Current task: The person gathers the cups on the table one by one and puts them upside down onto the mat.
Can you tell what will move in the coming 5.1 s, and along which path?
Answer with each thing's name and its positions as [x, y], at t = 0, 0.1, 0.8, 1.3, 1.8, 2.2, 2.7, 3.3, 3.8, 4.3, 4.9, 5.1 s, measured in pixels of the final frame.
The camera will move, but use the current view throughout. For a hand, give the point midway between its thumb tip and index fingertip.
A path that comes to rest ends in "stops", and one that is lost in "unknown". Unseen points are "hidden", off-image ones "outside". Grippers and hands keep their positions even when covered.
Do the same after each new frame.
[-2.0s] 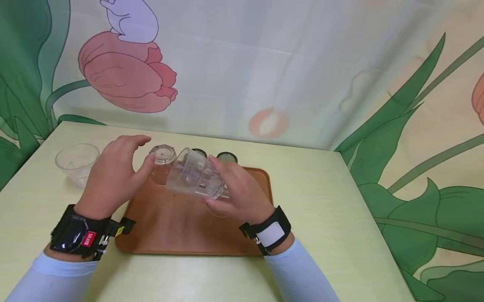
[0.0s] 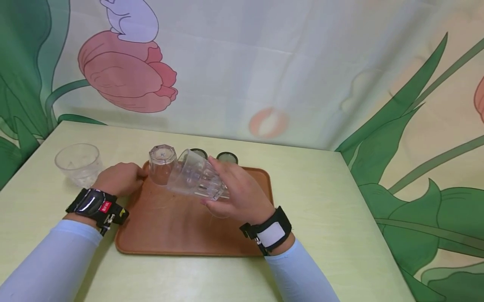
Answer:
clear faceted cup: [195, 176] [195, 177] [195, 180] [194, 178] [188, 178] [184, 179] [182, 184] [185, 194] [187, 197] stops
right hand: [205, 178] [204, 179] [204, 180] [201, 176] [196, 174] [191, 175] [185, 175] [184, 181] [185, 185] stops

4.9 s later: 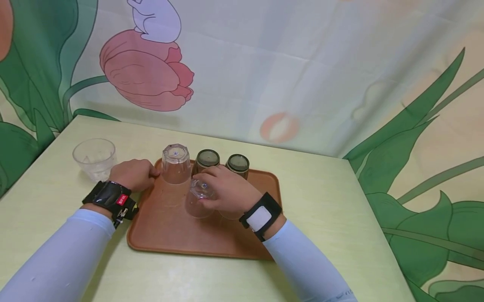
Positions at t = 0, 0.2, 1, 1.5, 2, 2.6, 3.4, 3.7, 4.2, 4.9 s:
left hand: [161, 177] [161, 177] [162, 177] [163, 178] [165, 170] [188, 154] [210, 168] [211, 168] [197, 157] [172, 149]
right hand: [198, 185] [199, 184] [211, 175] [215, 173] [219, 171] [225, 168] [226, 169] [226, 169] stops

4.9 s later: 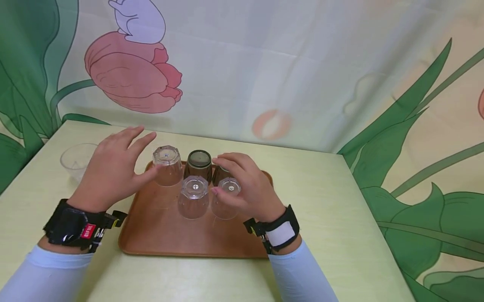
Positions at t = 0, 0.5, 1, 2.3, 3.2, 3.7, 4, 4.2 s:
clear faceted cup: [79, 162] [79, 162] hidden [93, 164] [103, 156] [114, 160] [123, 164] [126, 165]
left hand: [161, 151] [146, 154] [132, 152] [115, 152] [116, 145] [126, 148] [133, 151] [136, 152]

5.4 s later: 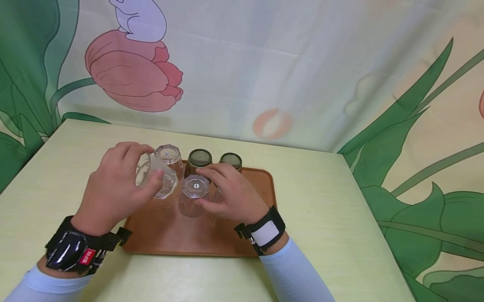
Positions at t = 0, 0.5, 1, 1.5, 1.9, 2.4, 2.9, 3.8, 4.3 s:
clear faceted cup: [157, 176] [170, 180] [183, 183] [187, 184] [188, 184] [188, 180] [183, 176] stops
left hand: [160, 161] [173, 164] [181, 166] [186, 168] [185, 167] [182, 162] [154, 147] [152, 167] [159, 175]

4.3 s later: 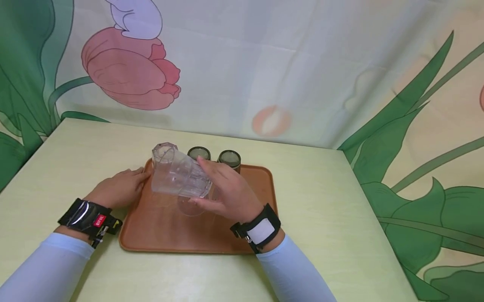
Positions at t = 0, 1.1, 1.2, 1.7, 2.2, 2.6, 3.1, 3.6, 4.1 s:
clear faceted cup: [180, 174] [166, 170] [165, 170] [157, 177] [157, 183] [159, 186] [158, 189] [158, 191] hidden
left hand: [158, 174] [152, 180] [150, 183] [152, 181] [153, 178] stops
right hand: [195, 179] [179, 170] [177, 169] [165, 170] [161, 172] [157, 176] [154, 180] [152, 182] unknown

